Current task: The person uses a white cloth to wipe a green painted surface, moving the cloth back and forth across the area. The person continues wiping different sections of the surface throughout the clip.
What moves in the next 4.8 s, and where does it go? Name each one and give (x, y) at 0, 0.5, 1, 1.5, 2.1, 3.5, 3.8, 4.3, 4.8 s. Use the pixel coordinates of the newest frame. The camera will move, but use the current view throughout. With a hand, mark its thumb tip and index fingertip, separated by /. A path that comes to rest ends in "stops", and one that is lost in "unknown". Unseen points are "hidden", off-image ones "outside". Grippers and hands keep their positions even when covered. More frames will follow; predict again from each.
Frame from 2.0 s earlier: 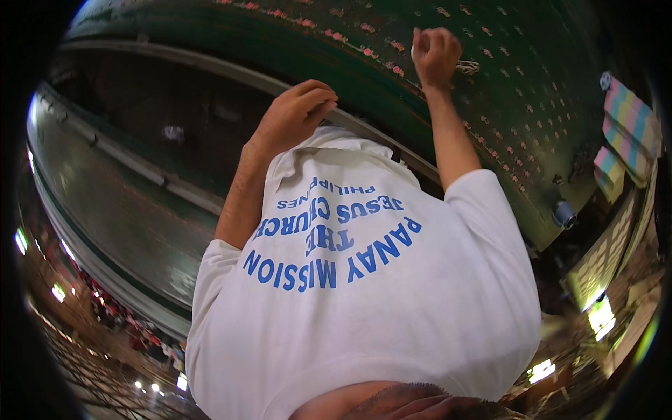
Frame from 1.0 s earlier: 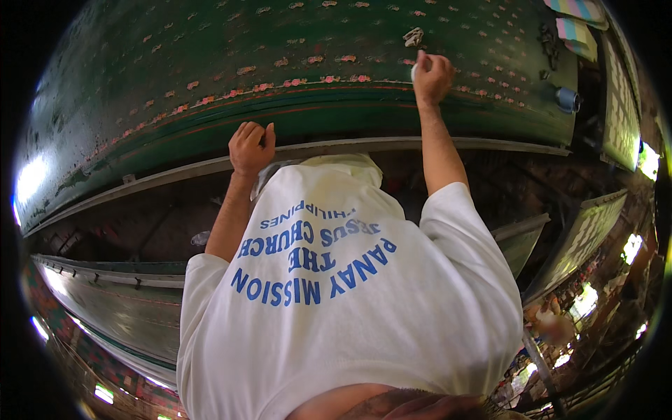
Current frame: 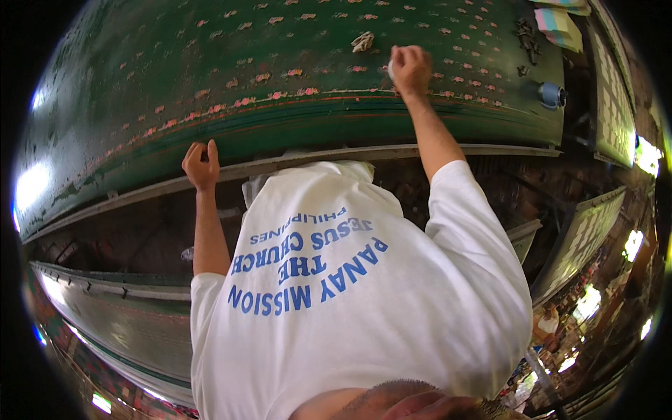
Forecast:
small white wiping cloth: (393, 69) (402, 62) (365, 83) (307, 74) (320, 73) (305, 67) (333, 77) (344, 63) (320, 53)
left hand: (211, 140)/(207, 153) (213, 138)/(209, 153) (216, 135)/(215, 151) (230, 139)/(226, 154) (159, 161)/(160, 175) (165, 150)/(166, 166) stops
right hand: (394, 49)/(398, 52) (405, 44)/(409, 47) (363, 65)/(366, 64) (303, 53)/(305, 50) (317, 46)/(325, 45) (319, 47)/(323, 47) (330, 52)/(337, 52) (340, 40)/(346, 45) (316, 34)/(323, 37)

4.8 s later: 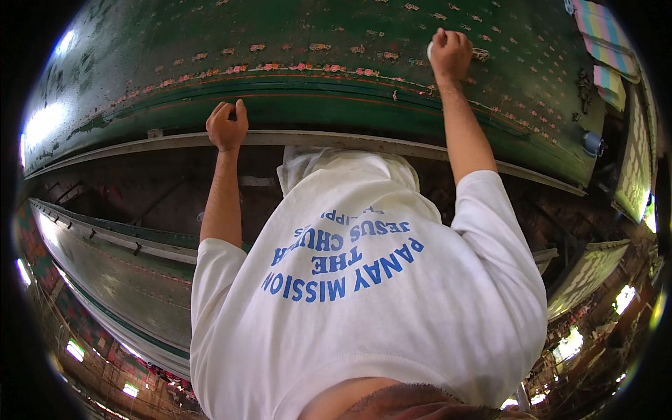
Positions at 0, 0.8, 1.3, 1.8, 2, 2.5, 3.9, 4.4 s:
small white wiping cloth: (432, 51) (413, 50) (398, 37) (360, 67) (435, 58) (440, 32) (396, 32) outside
right hand: (433, 32)/(438, 38) (412, 28)/(416, 34) (398, 17)/(404, 23) (365, 40)/(372, 47) (438, 36)/(441, 44) (440, 12)/(444, 20) (402, 6)/(407, 10) outside

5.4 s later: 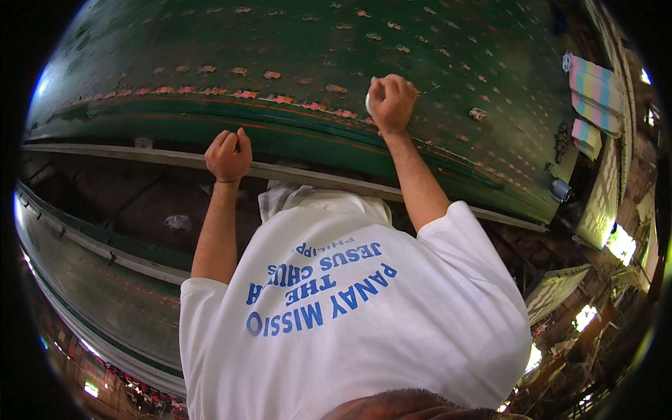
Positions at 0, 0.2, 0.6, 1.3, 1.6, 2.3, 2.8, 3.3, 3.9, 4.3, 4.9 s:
small white wiping cloth: (370, 103) (418, 68) (396, 113) (396, 99) (397, 93) (381, 100) (370, 106) (344, 103) (366, 81) (361, 75) (356, 105)
left hand: (241, 129)/(236, 147) (241, 126)/(235, 145) (239, 125)/(235, 143) (234, 119)/(228, 138) (236, 117)/(230, 135) (239, 119)/(233, 138) (248, 124)/(240, 142) (251, 127)/(244, 146) (258, 124)/(251, 142) (262, 123)/(254, 140) (215, 121)/(210, 139)
right hand: (377, 74)/(383, 78) (428, 48)/(431, 52) (407, 89)/(412, 94) (333, 84)/(341, 89) (399, 74)/(403, 81) (367, 104)/(372, 108) (371, 84)/(376, 91) (351, 73)/(356, 78) (368, 56)/(373, 60) (366, 54)/(371, 59) (365, 79)/(369, 82)

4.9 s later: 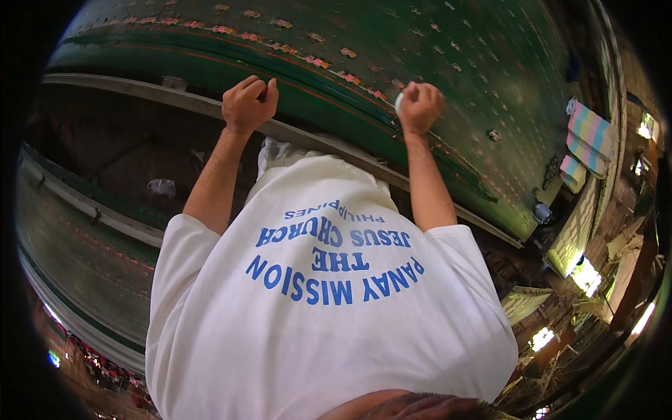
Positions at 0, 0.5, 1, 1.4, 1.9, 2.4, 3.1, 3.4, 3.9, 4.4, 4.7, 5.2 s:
small white wiping cloth: (400, 103) (421, 90) (414, 68) (408, 67) (375, 90) (400, 79) (375, 67) (357, 74) (366, 57) (353, 63) (347, 74) (365, 48)
right hand: (415, 83)/(418, 86) (430, 73)/(433, 77) (423, 51)/(426, 56) (412, 49)/(416, 54) (384, 62)/(391, 68) (402, 57)/(407, 63) (376, 42)/(383, 47) (363, 45)/(370, 49) (360, 36)/(368, 41) (353, 35)/(362, 38) (353, 44)/(362, 49) (362, 25)/(370, 29)

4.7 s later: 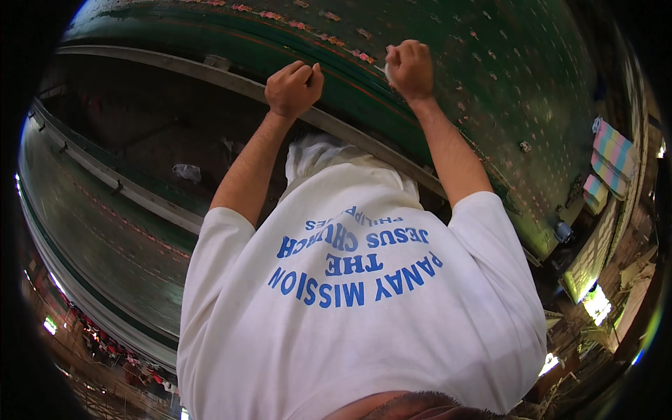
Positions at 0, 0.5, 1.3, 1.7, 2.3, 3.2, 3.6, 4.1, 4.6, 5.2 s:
small white wiping cloth: (388, 72) (406, 49) (398, 48) (409, 35) (405, 45) (448, 101) (436, 73) (469, 65) (483, 87) (481, 71)
left hand: (319, 66)/(308, 80) (322, 62)/(310, 77) (323, 67)/(311, 83) (322, 67)/(310, 82) (310, 68)/(298, 84) (304, 70)/(290, 85) (302, 70)/(290, 84) (312, 81)/(293, 91) (278, 68)/(264, 77) (264, 64)/(248, 79)
right hand: (396, 44)/(404, 49) (405, 26)/(412, 31) (405, 19)/(411, 26) (410, 10)/(415, 17) (408, 29)/(415, 33) (457, 79)/(462, 85) (442, 52)/(446, 59) (485, 51)/(486, 59) (500, 75)/(500, 82) (492, 55)/(493, 63)

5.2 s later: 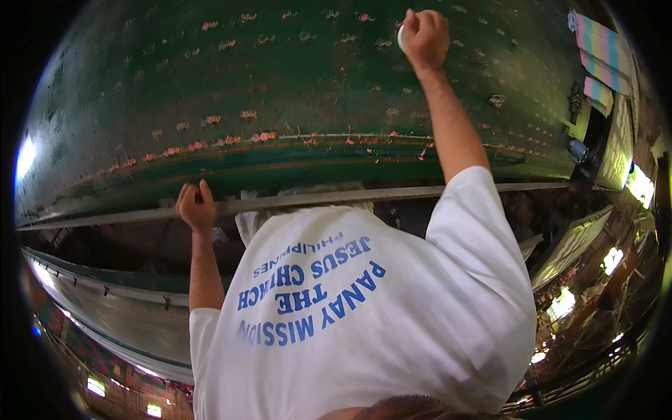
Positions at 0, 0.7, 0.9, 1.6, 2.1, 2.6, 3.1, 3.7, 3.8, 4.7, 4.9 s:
small white wiping cloth: (403, 38) (391, 12) (407, 13) (376, 37) outside (339, 29) (339, 32) outside outside outside outside
left hand: (201, 179)/(199, 198) (186, 177)/(191, 199) (188, 177)/(193, 199) (190, 176)/(197, 197) (192, 172)/(199, 191) (194, 174)/(199, 194) (194, 172)/(198, 193) (195, 177)/(200, 199) stops
right hand: (405, 12)/(413, 20) outside outside (387, 6)/(394, 13) outside (334, 0)/(344, 6) (334, 12)/(343, 10) outside outside outside outside

